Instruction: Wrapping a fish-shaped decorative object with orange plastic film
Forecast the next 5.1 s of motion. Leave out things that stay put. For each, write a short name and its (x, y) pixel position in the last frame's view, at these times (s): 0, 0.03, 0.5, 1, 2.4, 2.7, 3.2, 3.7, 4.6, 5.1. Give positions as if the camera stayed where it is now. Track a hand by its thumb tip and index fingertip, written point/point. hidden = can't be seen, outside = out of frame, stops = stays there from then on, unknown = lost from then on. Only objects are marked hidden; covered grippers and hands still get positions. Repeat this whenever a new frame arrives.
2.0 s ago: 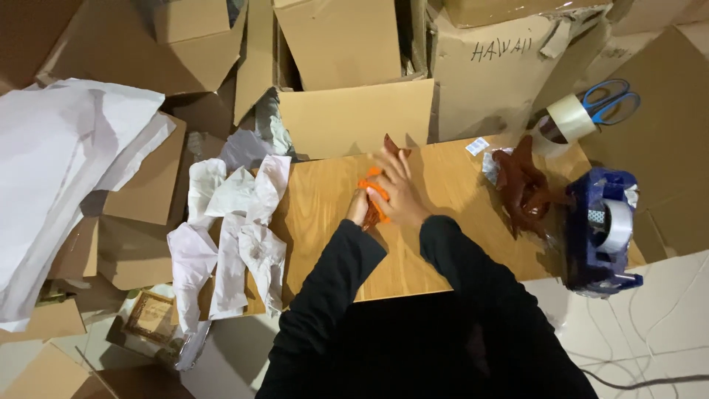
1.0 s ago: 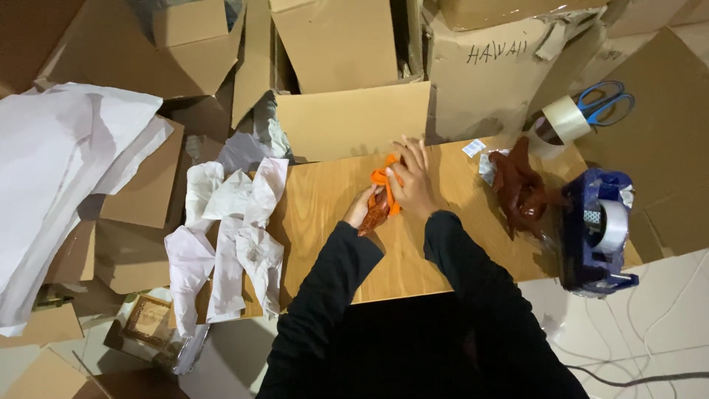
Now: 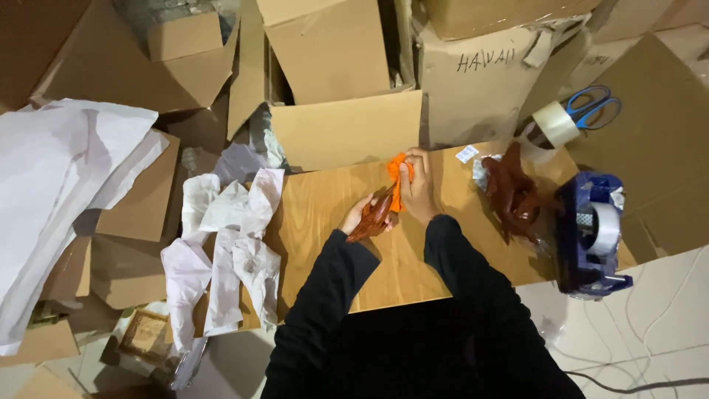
orange cloth: (399, 176) (398, 175) (402, 171) (408, 171) (382, 165) (383, 166) (384, 164) (407, 163) (392, 167) (390, 166)
left hand: (374, 194)/(388, 211) (374, 194)/(388, 210) (373, 194)/(386, 208) (372, 195)/(384, 208) (366, 190)/(376, 201) (368, 191)/(379, 199) (368, 190)/(385, 201) (369, 190)/(387, 191) stops
right hand: (401, 165)/(403, 168) (399, 166)/(402, 167) (399, 164)/(406, 151) (411, 158)/(410, 147) (384, 173)/(378, 153) (385, 172)/(378, 153) (384, 171)/(379, 153) (415, 161)/(410, 140) (395, 164)/(387, 147) (392, 167)/(387, 149)

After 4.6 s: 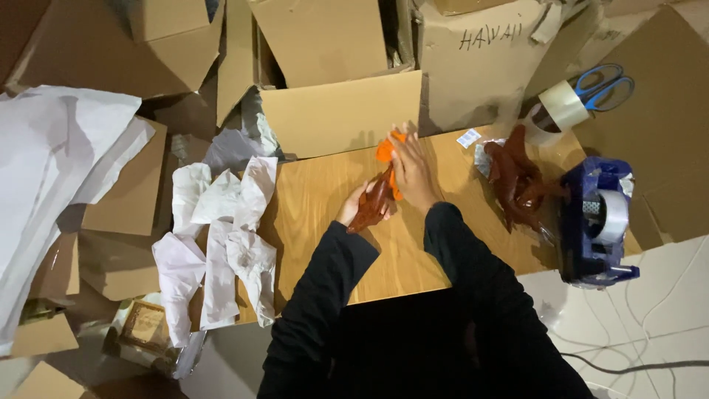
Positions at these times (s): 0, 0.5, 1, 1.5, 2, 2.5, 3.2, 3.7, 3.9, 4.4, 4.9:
orange cloth: (390, 155) (387, 153) (380, 164) (379, 155) (384, 150) (391, 148) (385, 150) (394, 149) (395, 161) (409, 145) (385, 152)
right hand: (392, 152)/(384, 134) (390, 155)/(384, 136) (388, 160)/(383, 140) (381, 161)/(375, 140) (388, 155)/(382, 135) (397, 149)/(391, 129) (388, 155)/(384, 132) (399, 149)/(393, 131) (405, 144)/(400, 150) (416, 147)/(422, 143) (387, 158)/(389, 150)

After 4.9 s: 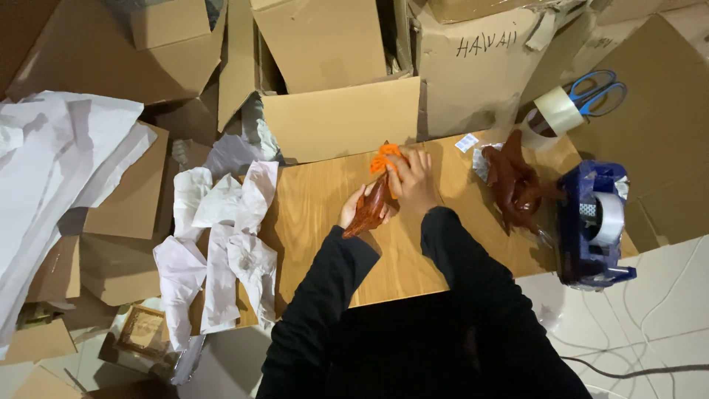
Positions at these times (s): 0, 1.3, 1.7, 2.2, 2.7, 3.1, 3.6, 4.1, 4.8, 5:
orange cloth: (384, 158) (380, 164) (390, 153) (418, 144) (377, 166) (377, 168) (371, 167) (389, 152) (372, 172) (380, 161)
right hand: (387, 164)/(388, 157) (380, 167)/(380, 164) (395, 153)/(393, 145) (433, 137)/(428, 135) (375, 175)/(373, 162) (380, 169)/(379, 165) (375, 171)/(370, 160) (394, 157)/(389, 147) (372, 176)/(368, 169) (385, 166)/(379, 155)

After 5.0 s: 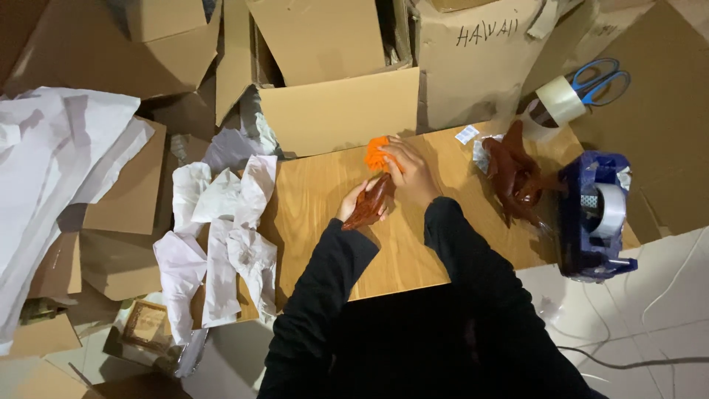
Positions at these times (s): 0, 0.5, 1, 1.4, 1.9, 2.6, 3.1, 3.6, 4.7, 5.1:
brown wooden fish figurine: (371, 199) (368, 201) (370, 206) (374, 202) (372, 197) (366, 197) (365, 196) (360, 188) (354, 183) (349, 184)
orange cloth: (380, 154) (376, 163) (371, 168) (382, 157) (400, 145) (354, 181) (352, 181) (336, 208) (329, 207) (325, 214)
left hand: (366, 180)/(385, 174) (363, 183)/(381, 181) (368, 186)/(383, 186) (368, 182)/(391, 177) (365, 179)/(389, 172) (354, 178)/(370, 183) (363, 177)/(376, 178) (356, 179)/(351, 180) (343, 187)/(330, 187) (341, 187)/(329, 185)
right hand: (385, 159)/(379, 149) (385, 167)/(386, 157) (373, 172)/(371, 165) (385, 159)/(381, 151) (407, 148)/(405, 138) (359, 186)/(353, 179) (353, 191)/(352, 182) (343, 215)/(339, 206) (338, 207)/(330, 191) (340, 204)/(333, 186)

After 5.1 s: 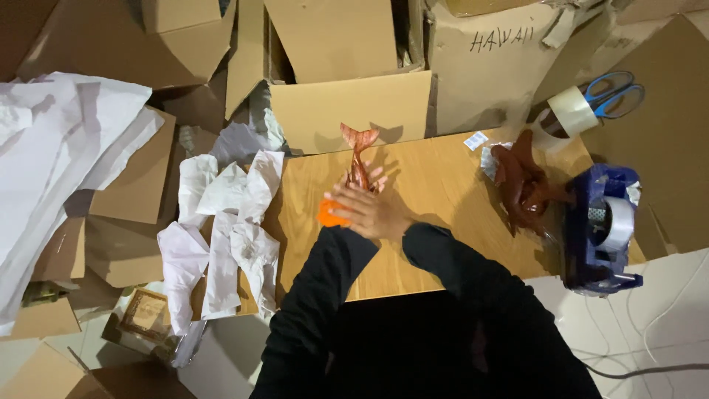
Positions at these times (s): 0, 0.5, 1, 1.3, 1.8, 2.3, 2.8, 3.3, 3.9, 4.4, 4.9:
brown wooden fish figurine: (358, 183) (358, 181) (358, 180) (356, 181) (360, 182) (350, 181) (371, 196) stops
orange cloth: (332, 212) (333, 208) (331, 207) (334, 209) (338, 204) (338, 211) (378, 158) (380, 151) (381, 155) (377, 158) (385, 156)
left hand: (350, 185)/(338, 183) (351, 187)/(340, 182) (348, 189)/(339, 179) (349, 191)/(344, 179) (360, 181)/(351, 186) (367, 176)/(390, 180) (361, 167)/(386, 170) (368, 171)/(385, 176) (375, 175)/(386, 181) stops
right hand: (348, 202)/(342, 184) (340, 217)/(328, 202) (340, 217)/(325, 203) (348, 198)/(341, 183) (344, 214)/(339, 203) (342, 220)/(337, 207) (376, 166)/(378, 154) (386, 162)/(383, 148) (385, 161)/(383, 151) (382, 166)/(384, 157) (385, 161)/(388, 154)

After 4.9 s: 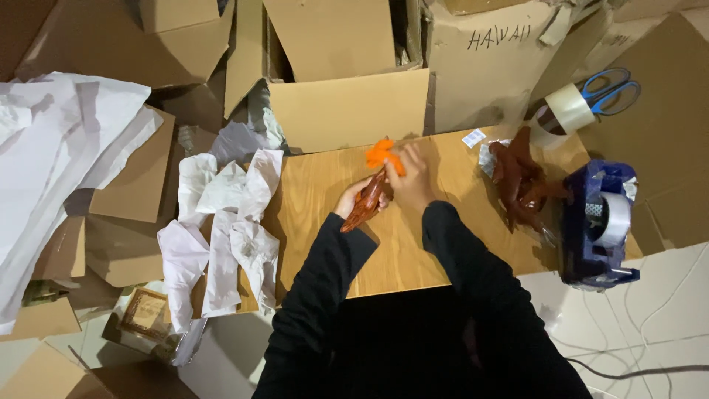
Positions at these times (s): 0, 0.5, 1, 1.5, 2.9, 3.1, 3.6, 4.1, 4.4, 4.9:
orange cloth: (383, 155) (393, 151) (399, 151) (379, 163) (386, 158) (400, 152) (385, 155) (382, 160) (395, 151) (390, 154)
right hand: (384, 159)/(387, 153) (393, 152)/(399, 149) (398, 148)/(406, 151) (381, 166)/(388, 164) (387, 159)/(392, 155) (400, 149)/(400, 150) (384, 162)/(388, 155) (386, 166)/(388, 158) (396, 154)/(401, 150) (389, 160)/(395, 161)

